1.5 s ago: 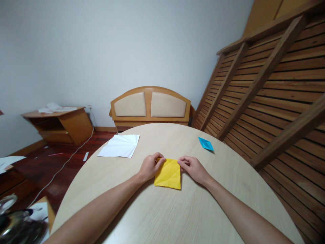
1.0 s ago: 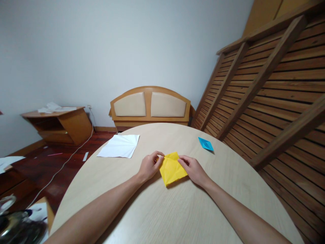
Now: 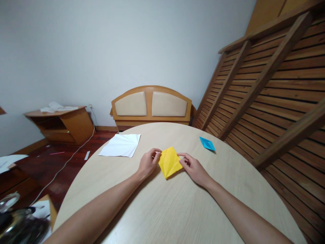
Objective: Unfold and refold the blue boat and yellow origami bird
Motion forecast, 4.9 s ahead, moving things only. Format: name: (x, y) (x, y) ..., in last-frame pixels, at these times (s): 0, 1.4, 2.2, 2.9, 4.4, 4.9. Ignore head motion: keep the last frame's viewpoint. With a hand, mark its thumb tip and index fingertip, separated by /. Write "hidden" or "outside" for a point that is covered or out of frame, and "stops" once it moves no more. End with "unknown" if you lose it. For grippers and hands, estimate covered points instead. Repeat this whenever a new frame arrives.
yellow origami paper: (170, 163) (170, 174) (173, 172) (172, 165) (173, 162) (175, 162)
left hand: (160, 153)/(161, 153) (162, 155)/(166, 159) (161, 153)/(162, 156) (164, 159)/(166, 149) (160, 164)/(169, 162) (165, 162)/(172, 162)
right hand: (179, 160)/(176, 156) (179, 164)/(177, 165) (178, 162)/(176, 155) (181, 162)/(177, 162) (189, 159)/(183, 159) (183, 160)/(181, 159)

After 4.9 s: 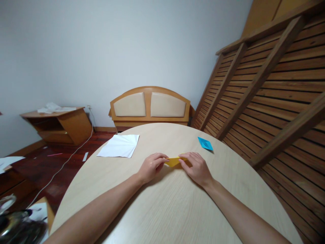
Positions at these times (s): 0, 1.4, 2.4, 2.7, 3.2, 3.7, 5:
yellow origami paper: (173, 162) (172, 160) (172, 162) (172, 160) (169, 165) (168, 168) (169, 163)
left hand: (163, 162)/(170, 162) (165, 159)/(166, 160) (162, 157)/(163, 157) (162, 155)/(162, 157) (163, 156)/(161, 160) (161, 155)/(161, 158) (162, 156)/(163, 153)

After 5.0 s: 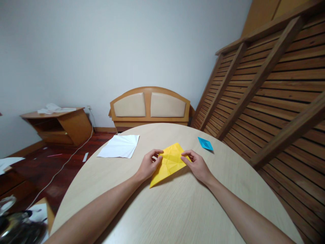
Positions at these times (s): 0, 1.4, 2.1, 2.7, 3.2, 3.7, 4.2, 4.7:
yellow origami paper: (170, 163) (165, 166) (166, 167) (168, 176) (166, 174) (165, 172) (162, 176) (169, 165)
left hand: (162, 156)/(164, 153) (161, 155)/(162, 155) (161, 153)/(161, 154) (168, 161)/(165, 162) (164, 156)/(164, 159) (161, 155)/(160, 158) (162, 158)/(161, 159) (163, 158)/(165, 158)
right hand: (181, 157)/(181, 156) (181, 157)/(180, 157) (184, 152)/(183, 157) (177, 160)/(176, 162) (176, 161)/(178, 169) (182, 157)/(185, 166) (172, 180)/(167, 168) (176, 172)/(173, 164)

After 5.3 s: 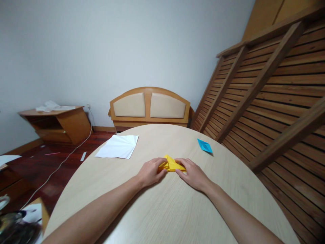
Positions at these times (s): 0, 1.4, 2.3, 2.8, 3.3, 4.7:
yellow origami paper: (171, 165) (167, 161) (170, 165) (169, 163) (168, 164) (176, 172)
left hand: (166, 171)/(168, 163) (164, 167)/(165, 167) (161, 161)/(163, 161) (159, 160)/(164, 156) (158, 157)/(163, 153) (161, 162)/(164, 159)
right hand: (177, 169)/(174, 161) (172, 171)/(167, 170) (178, 165)/(178, 154) (178, 165)/(177, 152) (182, 164)/(174, 158) (180, 162)/(177, 161)

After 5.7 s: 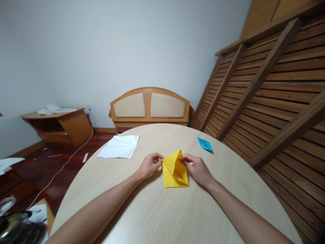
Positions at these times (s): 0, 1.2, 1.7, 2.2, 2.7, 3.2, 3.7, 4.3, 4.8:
yellow origami paper: (175, 170) (174, 169) (175, 178) (173, 172) (171, 165) (172, 164) (171, 171) (170, 167) (169, 169)
left hand: (163, 161)/(165, 161) (165, 157)/(164, 157) (170, 166)/(169, 169) (167, 161)/(166, 165) (163, 155)/(162, 156) (164, 163)/(167, 157) (171, 177)/(173, 164) (165, 173)/(167, 161) (167, 180)/(173, 166)
right hand: (182, 161)/(176, 159) (179, 160)/(178, 151) (173, 165)/(173, 164) (175, 161)/(174, 160) (173, 157)/(173, 157) (175, 156)/(174, 156) (172, 166)/(169, 159) (173, 167)/(171, 158) (170, 170)/(167, 159)

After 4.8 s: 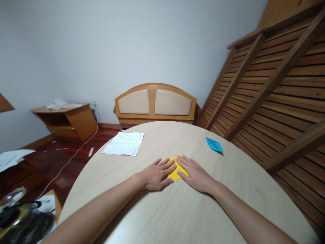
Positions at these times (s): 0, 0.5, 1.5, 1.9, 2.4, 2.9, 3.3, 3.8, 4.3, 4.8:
left hand: (174, 183)/(180, 167) (171, 175)/(171, 177) (173, 176)/(173, 174) (170, 170)/(169, 172) (168, 169)/(169, 166) (163, 163)/(167, 162) (171, 170)/(175, 164) (171, 171)/(173, 160) (173, 179)/(172, 160) (173, 183)/(178, 167)
right hand: (177, 172)/(174, 159) (178, 173)/(175, 161) (179, 179)/(175, 166) (178, 176)/(175, 171) (179, 171)/(173, 166) (174, 183)/(170, 169) (176, 187)/(172, 172) (177, 205)/(172, 188) (179, 200)/(174, 190) (192, 180)/(179, 171)

